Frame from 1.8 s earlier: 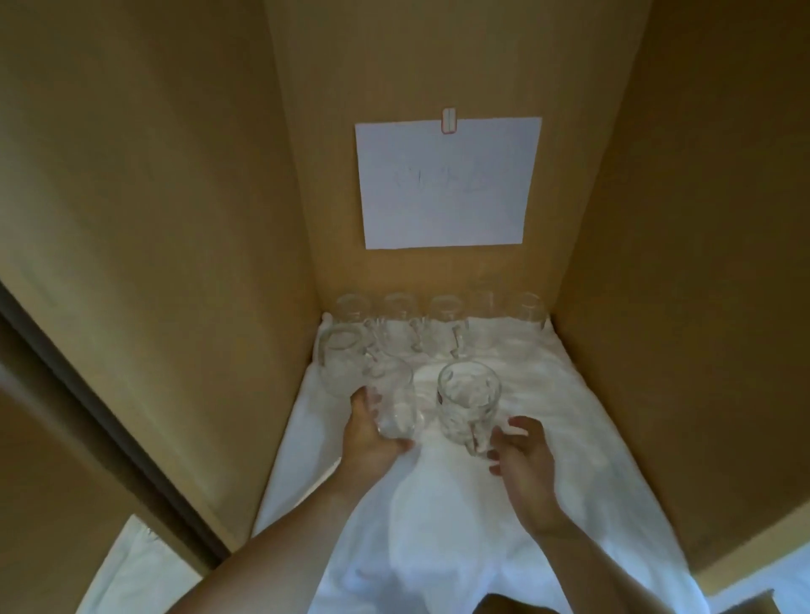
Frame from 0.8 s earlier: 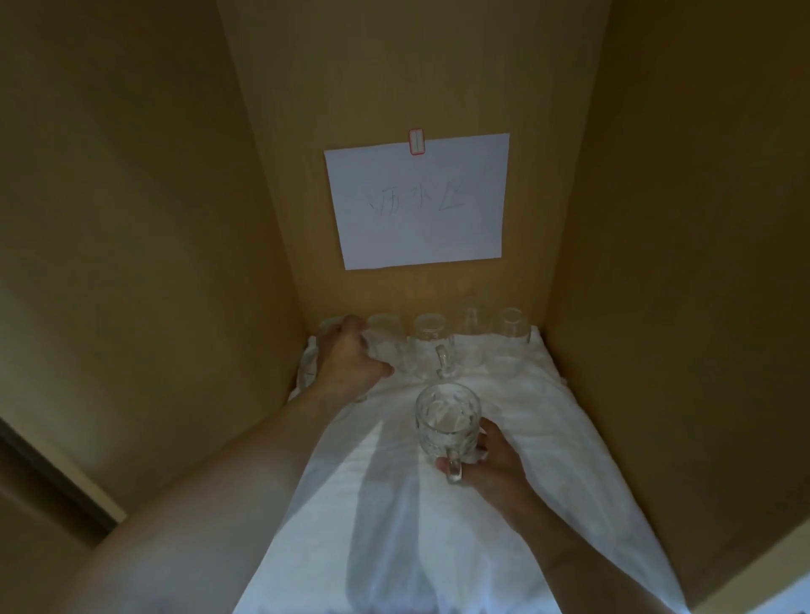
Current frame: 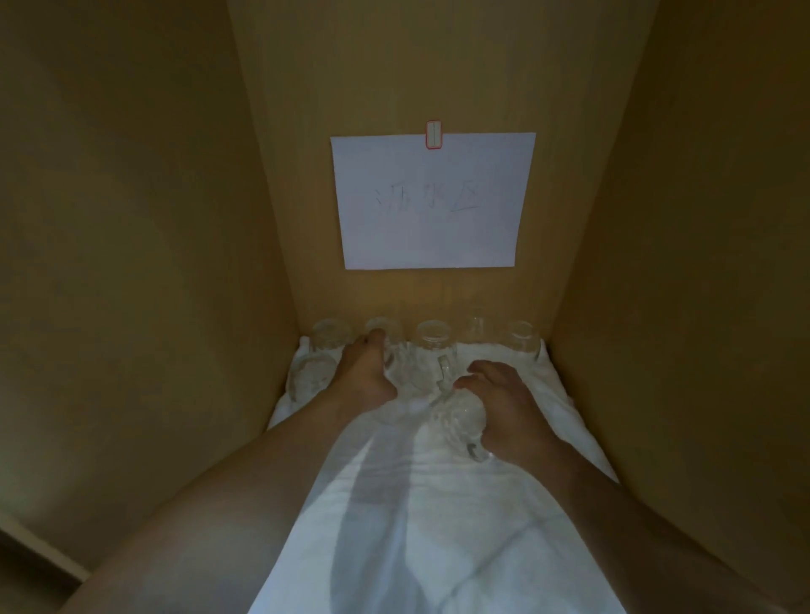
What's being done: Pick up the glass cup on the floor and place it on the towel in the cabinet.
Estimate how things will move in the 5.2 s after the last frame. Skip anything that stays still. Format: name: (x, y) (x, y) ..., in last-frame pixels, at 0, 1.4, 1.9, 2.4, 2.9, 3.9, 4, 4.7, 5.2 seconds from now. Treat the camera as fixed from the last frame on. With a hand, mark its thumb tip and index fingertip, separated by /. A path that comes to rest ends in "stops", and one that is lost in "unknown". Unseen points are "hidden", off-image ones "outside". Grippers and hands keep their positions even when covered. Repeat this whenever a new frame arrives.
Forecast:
dimpled glass mug: (461, 420) (435, 389) (436, 383) (436, 383) (436, 383) hidden hidden hidden hidden
left hand: (393, 393)/(381, 341) (398, 396)/(394, 346) (408, 397)/(379, 331) (392, 452)/(356, 381) outside/(222, 587) outside outside outside (110, 605)/(116, 567)
right hand: (482, 444)/(456, 386) (416, 398)/(440, 344) (415, 401)/(441, 346) (394, 448)/(421, 383) outside/(320, 558) outside outside outside outside/(177, 604)

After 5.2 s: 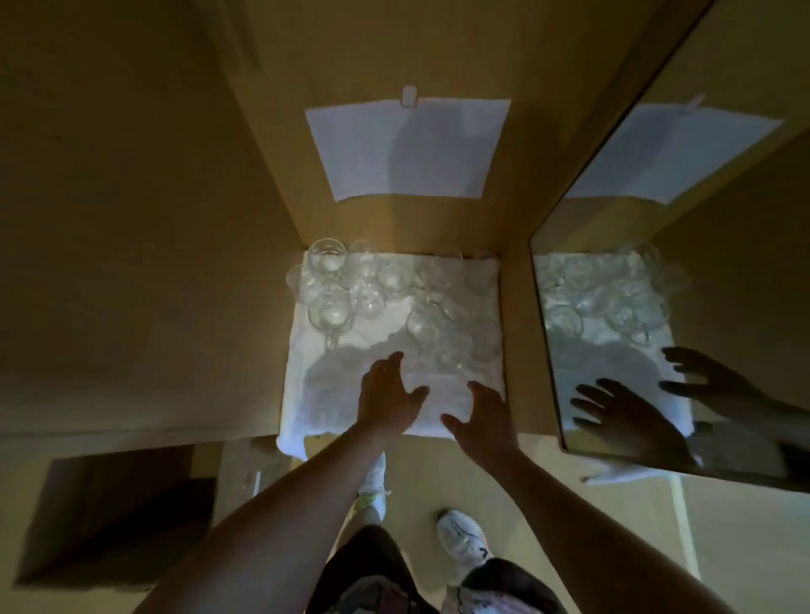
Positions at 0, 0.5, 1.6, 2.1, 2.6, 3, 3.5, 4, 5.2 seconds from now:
dimpled glass mug: (427, 324) (427, 324) (422, 325) (401, 355) (387, 385) (369, 440) (443, 516) outside outside
tall clear glass tumbler: (485, 344) (485, 344) (493, 353) (485, 383) (489, 418) (499, 463) outside outside outside
left hand: (427, 383)/(396, 349) (425, 368)/(402, 343) (417, 350)/(417, 356) (391, 386)/(394, 389) (386, 432)/(392, 436) (371, 505)/(373, 510) outside outside outside
right hand: (440, 413)/(472, 379) (459, 374)/(495, 363) (473, 356)/(501, 336) (462, 391)/(495, 365) (467, 459)/(510, 404) (480, 548)/(537, 461) outside outside unknown

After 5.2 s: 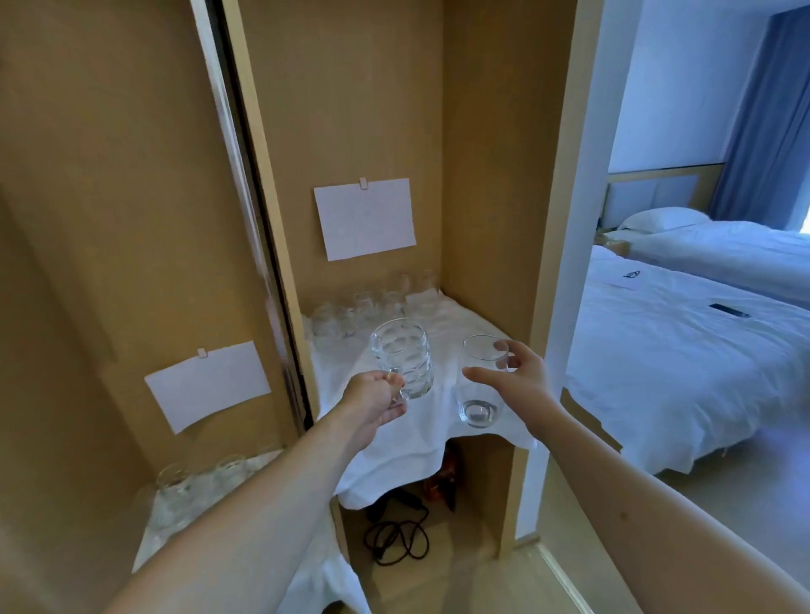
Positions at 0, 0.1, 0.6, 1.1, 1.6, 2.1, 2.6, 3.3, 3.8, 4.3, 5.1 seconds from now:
dimpled glass mug: (402, 358) (408, 356) (413, 334) (407, 328) (418, 321) (420, 319) (407, 317) (398, 318) (402, 310) stops
tall clear glass tumbler: (482, 381) (486, 377) (469, 345) (456, 323) (461, 321) (457, 306) (441, 295) (423, 293) stops
left hand: (399, 382)/(401, 383) (404, 383)/(406, 381) (413, 357)/(415, 354) (409, 346)/(407, 344) (423, 342)/(418, 343) (423, 340)/(416, 314) (418, 331)/(401, 317) (405, 335)/(386, 317) (410, 329)/(392, 308) (407, 334)/(390, 311) (412, 320)/(386, 305)
right hand: (465, 368)/(491, 346) (468, 366)/(493, 345) (458, 337)/(477, 322) (443, 322)/(465, 310) (447, 334)/(469, 315) (449, 326)/(462, 314) (442, 310)/(453, 286) (432, 297)/(421, 276) (427, 296)/(415, 274) (429, 300)/(417, 280) (420, 300)/(417, 276)

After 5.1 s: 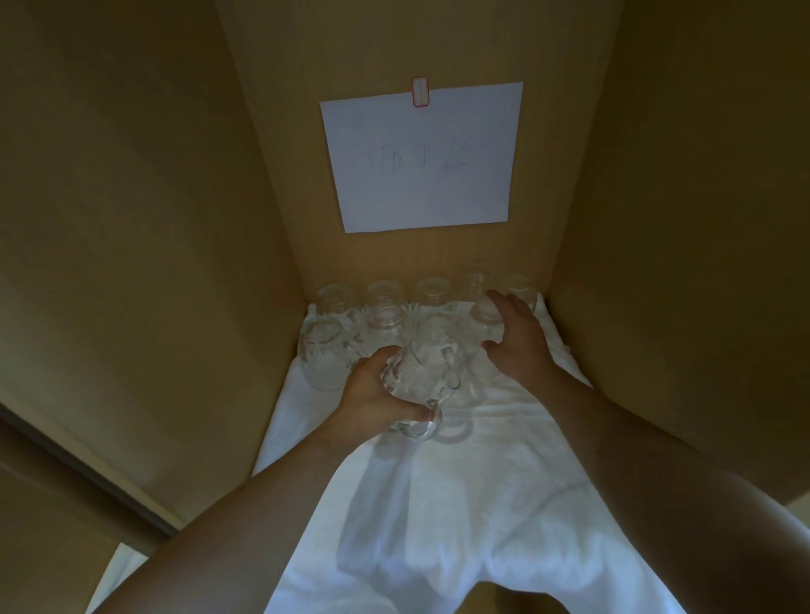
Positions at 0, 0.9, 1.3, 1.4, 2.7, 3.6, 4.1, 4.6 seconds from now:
dimpled glass mug: (421, 377) (517, 375) (525, 431) (532, 431) (536, 355) stops
left hand: (436, 415)/(408, 352) (514, 442)/(496, 346) (456, 421)/(442, 365) (453, 411)/(440, 359) (455, 361)/(459, 332) (466, 410)/(464, 365) (474, 453)/(469, 393) (471, 536)/(439, 445)
right hand: (483, 344)/(491, 294) (568, 374)/(515, 363) (539, 407)/(571, 408) (527, 401)/(585, 391) (507, 347)/(541, 318) (495, 423)/(546, 371) (498, 468)/(549, 400) (490, 549)/(526, 452)

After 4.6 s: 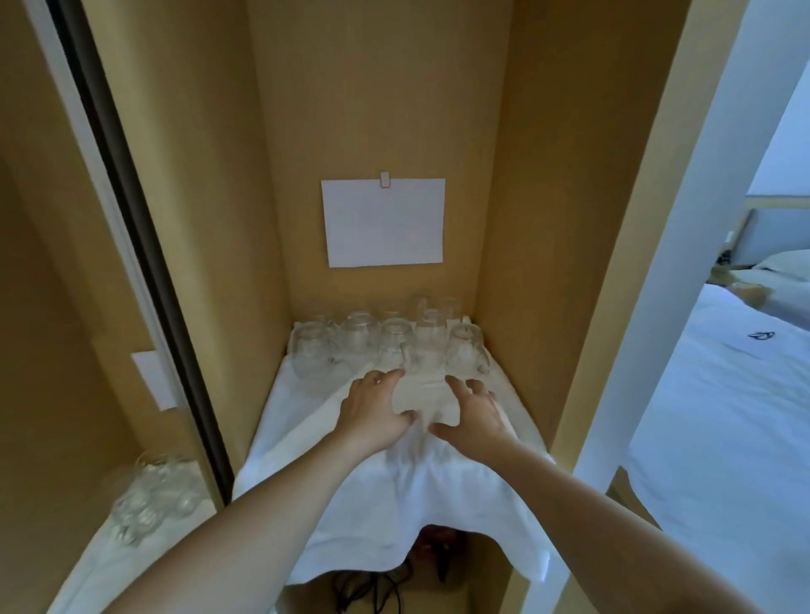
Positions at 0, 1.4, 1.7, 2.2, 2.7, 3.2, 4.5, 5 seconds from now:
left hand: (418, 408)/(399, 367) (74, 573)/(67, 508) outside outside (91, 523)/(80, 501) (119, 492)/(109, 474) (225, 495)/(228, 476) (230, 512)/(230, 507)
right hand: (429, 422)/(450, 372) (134, 603)/(183, 514) outside/(101, 545) outside/(97, 547) (121, 536)/(168, 501) (140, 516)/(180, 496) (215, 521)/(255, 501) (213, 533)/(253, 513)

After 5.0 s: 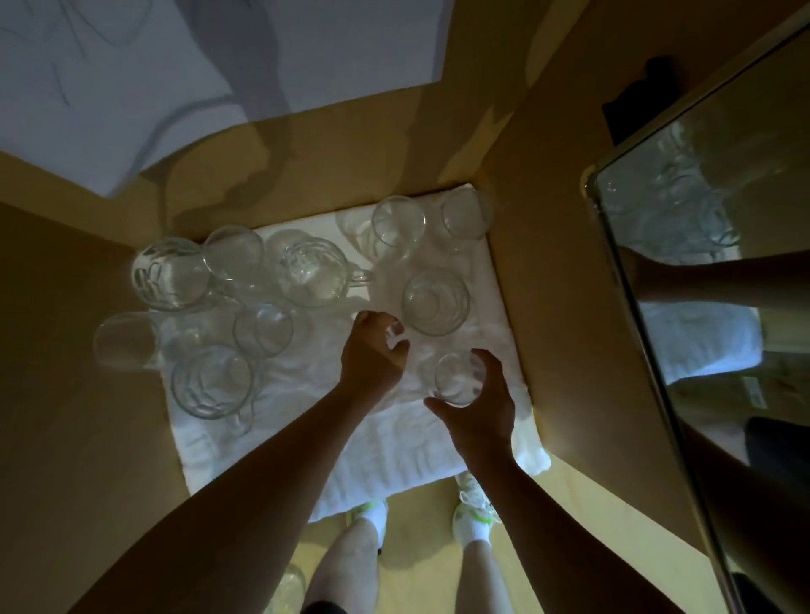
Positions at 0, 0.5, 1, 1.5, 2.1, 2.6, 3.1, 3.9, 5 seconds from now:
dimpled glass mug: (435, 301) (421, 355) (388, 537) hidden hidden hidden hidden hidden hidden
tall clear glass tumbler: (457, 377) (491, 419) (547, 550) hidden hidden hidden hidden hidden hidden
left hand: (404, 343)/(398, 334) (404, 396)/(405, 403) (373, 559)/(391, 563) unknown
right hand: (419, 403)/(470, 352) (459, 447)/(511, 395) (494, 608)/(571, 521) unknown

